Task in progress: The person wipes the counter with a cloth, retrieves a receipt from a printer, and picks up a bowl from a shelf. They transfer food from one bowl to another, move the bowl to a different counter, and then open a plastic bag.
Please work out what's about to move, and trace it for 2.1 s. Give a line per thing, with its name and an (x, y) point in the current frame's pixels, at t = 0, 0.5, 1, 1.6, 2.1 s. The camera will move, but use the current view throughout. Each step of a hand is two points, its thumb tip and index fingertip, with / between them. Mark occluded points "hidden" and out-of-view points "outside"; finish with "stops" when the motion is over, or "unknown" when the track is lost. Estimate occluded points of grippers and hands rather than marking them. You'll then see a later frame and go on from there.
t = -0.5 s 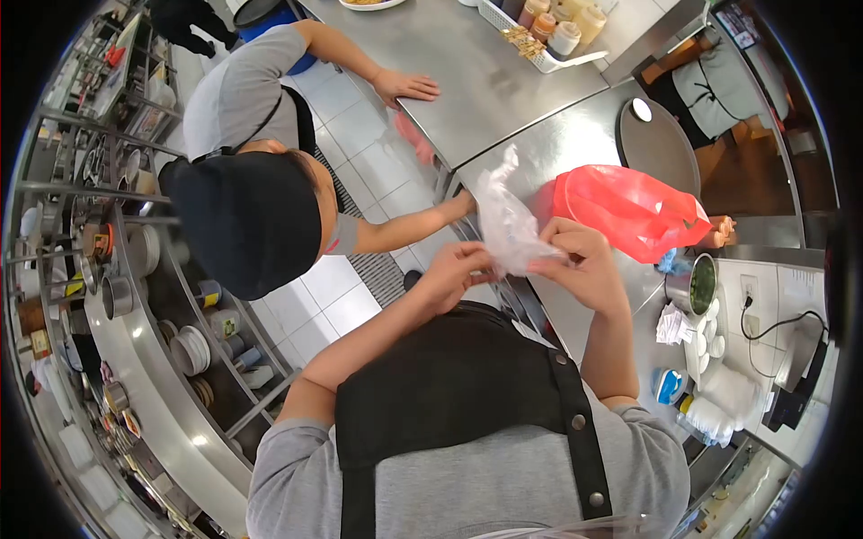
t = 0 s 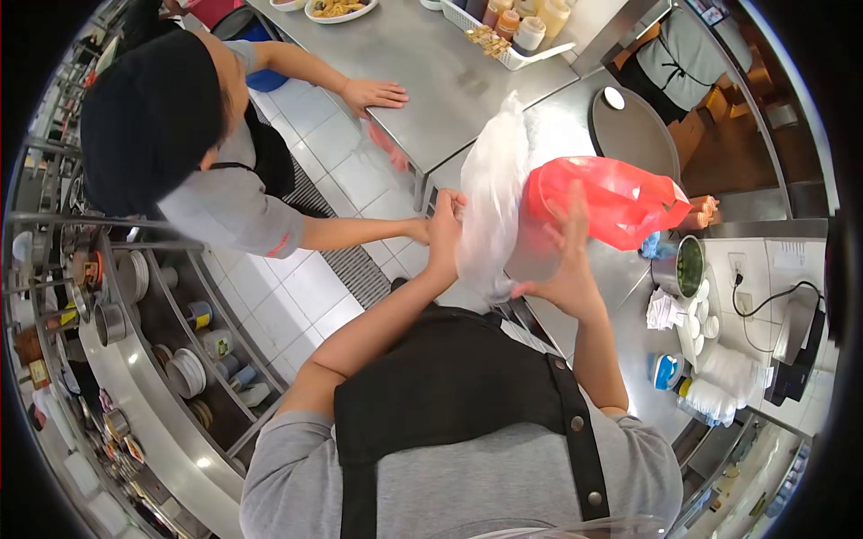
clear plastic bag: (492, 202) (443, 193) (297, 160) (255, 78) outside
left hand: (480, 216)/(467, 203) (410, 191)/(408, 177) (267, 199)/(261, 177) (226, 104)/(225, 86) outside
right hand: (519, 287)/(575, 189) (454, 214)/(466, 198) (349, 131)/(342, 125) (283, 61)/(282, 57) (268, 5)/(270, 14)

